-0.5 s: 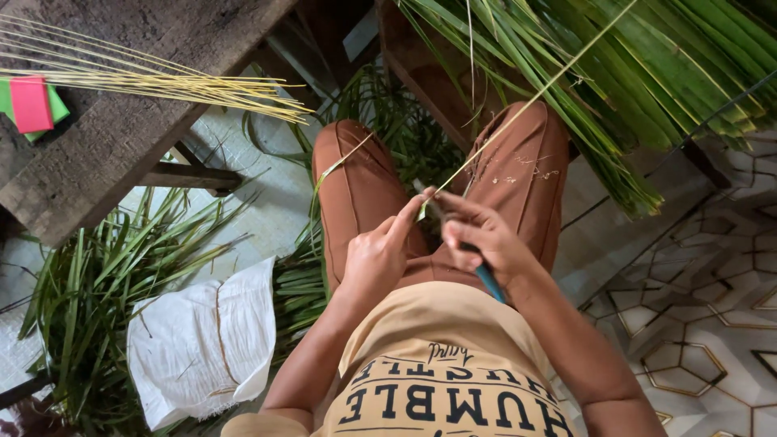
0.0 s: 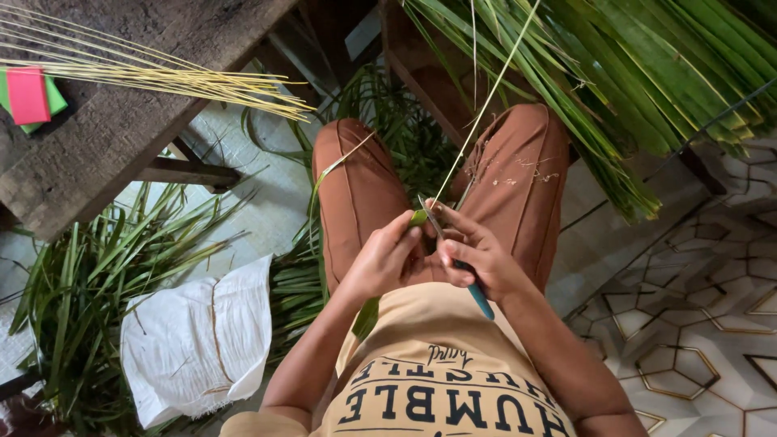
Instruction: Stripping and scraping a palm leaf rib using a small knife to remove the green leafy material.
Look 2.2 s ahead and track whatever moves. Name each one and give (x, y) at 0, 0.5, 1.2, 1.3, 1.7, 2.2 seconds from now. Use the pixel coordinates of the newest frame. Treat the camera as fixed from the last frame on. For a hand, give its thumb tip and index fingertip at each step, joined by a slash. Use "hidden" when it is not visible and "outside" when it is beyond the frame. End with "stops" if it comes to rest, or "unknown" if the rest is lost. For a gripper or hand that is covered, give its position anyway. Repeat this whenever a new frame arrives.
small knife with blue handle: (458, 259) (491, 241) (481, 237) (466, 252) (502, 219) (465, 248)
thin palm leaf rib with green strip: (482, 112) (498, 122) (511, 116) (531, 118) (518, 118) (523, 115)
left hand: (421, 233)/(428, 236) (410, 242)/(426, 252) (413, 243)/(424, 221) (409, 236)/(424, 209) (397, 238)/(418, 206) (416, 233)/(431, 201)
right hand: (447, 246)/(434, 205) (481, 216)/(466, 170) (471, 221)/(456, 179) (457, 236)/(444, 196) (493, 195)/(486, 154) (456, 233)/(443, 195)

